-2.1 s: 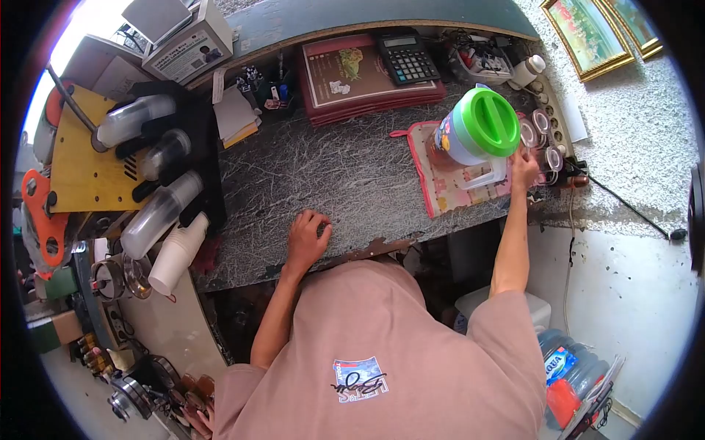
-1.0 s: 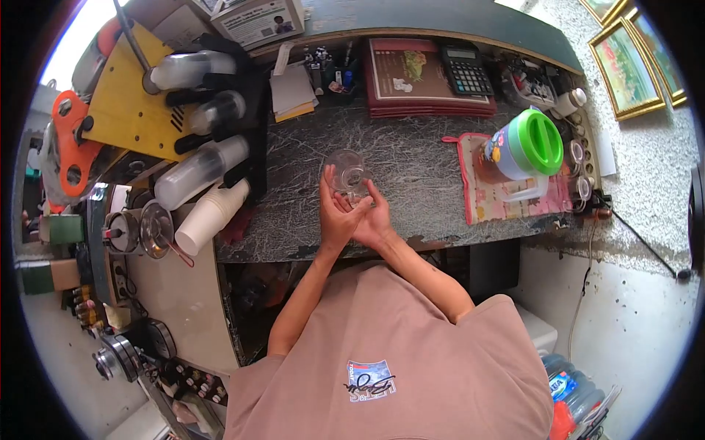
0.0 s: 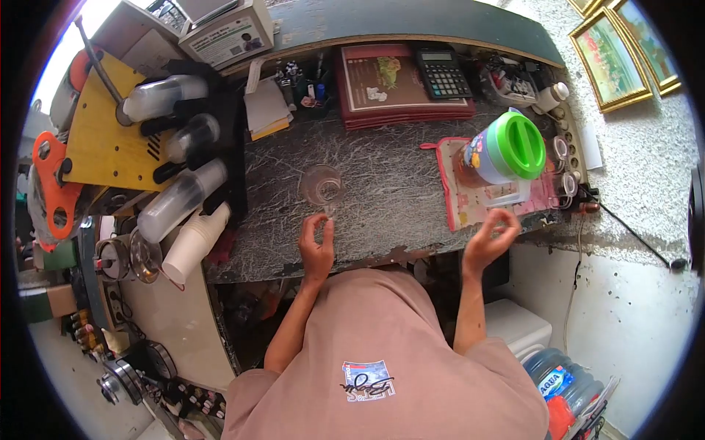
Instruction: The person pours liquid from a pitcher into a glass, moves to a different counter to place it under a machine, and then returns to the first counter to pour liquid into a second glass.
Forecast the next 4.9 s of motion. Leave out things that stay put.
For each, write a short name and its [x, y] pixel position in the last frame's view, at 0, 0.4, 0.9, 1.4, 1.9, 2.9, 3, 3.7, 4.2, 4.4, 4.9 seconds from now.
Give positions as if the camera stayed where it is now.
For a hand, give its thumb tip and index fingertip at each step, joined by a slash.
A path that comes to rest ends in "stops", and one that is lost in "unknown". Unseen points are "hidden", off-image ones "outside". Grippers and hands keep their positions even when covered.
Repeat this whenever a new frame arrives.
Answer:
plastic pitcher with green lid: [501, 151] [502, 150] [453, 157] [382, 180] [363, 181] [349, 179] [348, 179] [348, 176] [336, 175] stops
left hand: [333, 224]/[326, 216] [343, 218]/[342, 215] [339, 215]/[342, 217] [330, 212]/[339, 222] stops
right hand: [495, 210]/[498, 211] [497, 178]/[502, 192] [468, 188]/[490, 201] [414, 208]/[420, 200] [395, 201]/[402, 192] [389, 197]/[400, 186] [389, 196]/[400, 186] [401, 195]/[406, 181] stops

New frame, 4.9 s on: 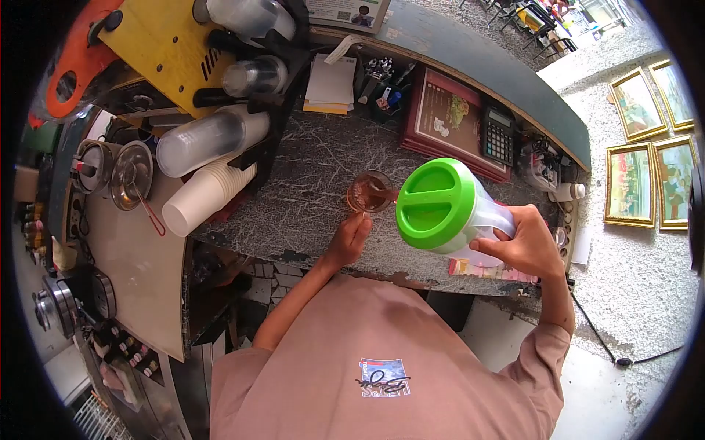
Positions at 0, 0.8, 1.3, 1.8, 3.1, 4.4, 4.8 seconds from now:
plastic pitcher with green lid: [451, 210] [439, 211] [474, 225] [517, 224] stops
clear glass mug: [370, 192] [369, 192] [368, 191] [366, 191] [339, 174] [296, 151] [296, 151]
left hand: [367, 221]/[365, 229] [367, 221]/[366, 230] [365, 219]/[363, 231] [368, 222]/[371, 226] [333, 203]/[334, 196] [300, 223]/[299, 220] [385, 245]/[384, 243]
right hand: [475, 243]/[482, 233] [465, 248]/[467, 238] [486, 260]/[497, 270] [516, 249]/[514, 266] [331, 189]/[342, 163] [458, 268]/[458, 266] [545, 262]/[562, 265]

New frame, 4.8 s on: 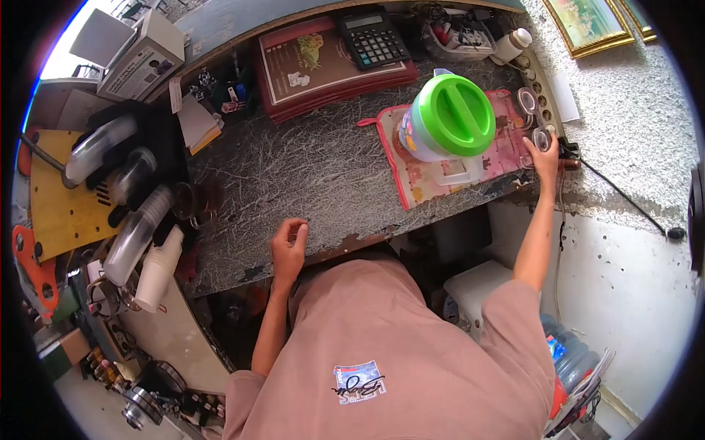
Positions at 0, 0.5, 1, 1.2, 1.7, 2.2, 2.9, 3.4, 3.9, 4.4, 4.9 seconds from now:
plastic pitcher with green lid: [445, 121] [445, 121] [445, 121] [445, 121] [445, 121] [429, 117] [304, 177] [298, 178] [294, 174] stops
clear glass mug: [540, 141] [506, 200] [306, 237] [261, 218] [254, 201] stops
left hand: [304, 226]/[304, 223] [321, 239]/[318, 234] [319, 261]/[288, 215] [277, 234]/[241, 200] [270, 215]/[240, 182] [266, 230]/[267, 228] [269, 226]/[276, 232] stops
right hand: [525, 138]/[551, 131] [529, 202]/[527, 201] [339, 208]/[314, 207] [302, 209]/[310, 198] [477, 166]/[471, 168] [465, 141]/[461, 168] [270, 205]/[302, 196] [256, 210]/[286, 195] [249, 210]/[282, 195] [241, 217]/[274, 198] [241, 216]/[276, 194]

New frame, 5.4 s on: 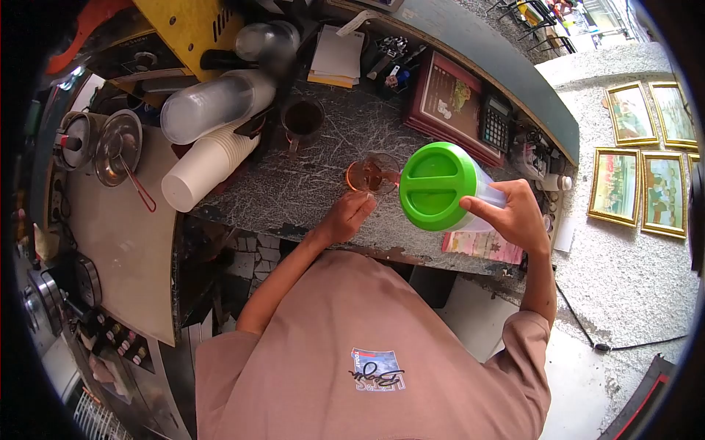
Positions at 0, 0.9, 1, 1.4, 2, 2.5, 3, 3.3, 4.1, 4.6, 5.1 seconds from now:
right hand: [463, 205]/[472, 205] [466, 202]/[476, 203] [466, 202]/[476, 204] [468, 203]/[481, 206] [470, 204]/[481, 203] [472, 203]/[482, 203] [470, 203]/[482, 204] [466, 204]/[479, 206] [464, 204]/[479, 207] [464, 203]/[475, 207] [479, 211]/[479, 221]

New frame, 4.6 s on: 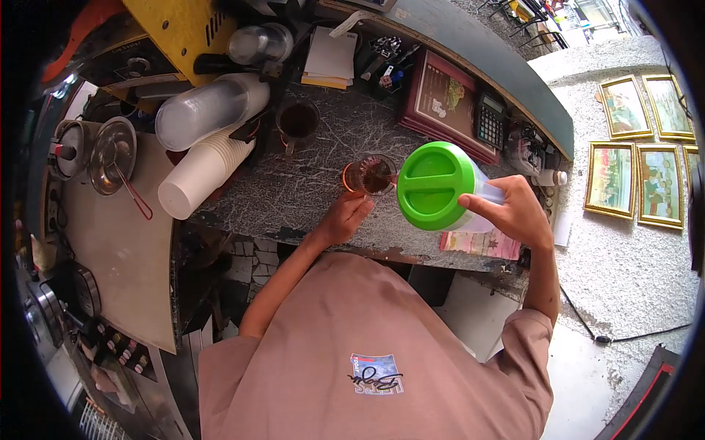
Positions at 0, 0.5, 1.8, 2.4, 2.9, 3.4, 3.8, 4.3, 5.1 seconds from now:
plastic pitcher with green lid: [446, 189] [445, 195] [502, 203] stops
clear glass mug: [369, 176] [370, 176] [372, 174] [372, 184] [361, 187] [277, 231] [186, 269] [132, 307] [116, 328]
left hand: [371, 204]/[363, 212] [371, 204]/[362, 214] [370, 201]/[367, 210] [365, 206]/[355, 204] [354, 209]/[347, 207] [283, 256]/[272, 261] [198, 293]/[185, 285] [140, 323]/[142, 327] [120, 337]/[124, 338]
right hand: [462, 202]/[473, 205] [477, 209]/[477, 219] [528, 239]/[526, 244] [360, 198]/[376, 171] [346, 203]/[356, 174] [278, 246]/[271, 216] [196, 283]/[177, 256] [143, 316]/[124, 300] [129, 332]/[111, 324]

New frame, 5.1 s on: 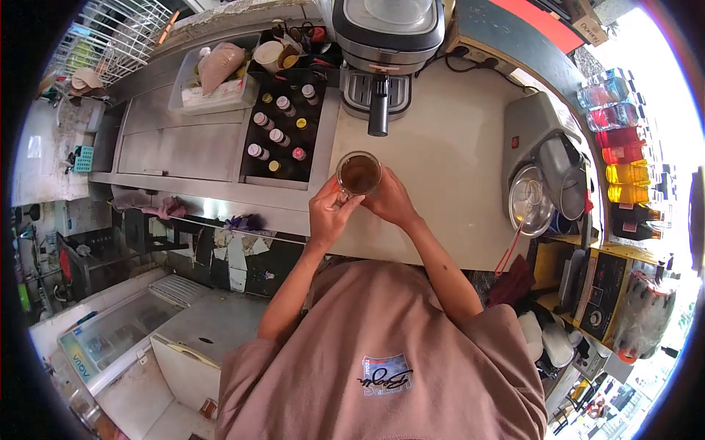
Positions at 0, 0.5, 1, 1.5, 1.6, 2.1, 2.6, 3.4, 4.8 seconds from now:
clear glass mug: [359, 174] [354, 149] [357, 142] stops
left hand: [361, 197]/[354, 196] [353, 169]/[349, 165] [352, 160]/[348, 155] [355, 158]/[350, 147] [356, 159]/[350, 150] [351, 159]/[349, 148] [347, 161]/[337, 141] [434, 263]/[433, 260] [501, 367]/[502, 359]
right hand: [356, 198]/[362, 162] [352, 172]/[360, 141] [352, 167]/[357, 141] [354, 164]/[356, 144] [354, 164]/[357, 146] [354, 164]/[361, 141] [364, 169]/[383, 137] [438, 284]/[442, 273] [503, 358]/[517, 354]

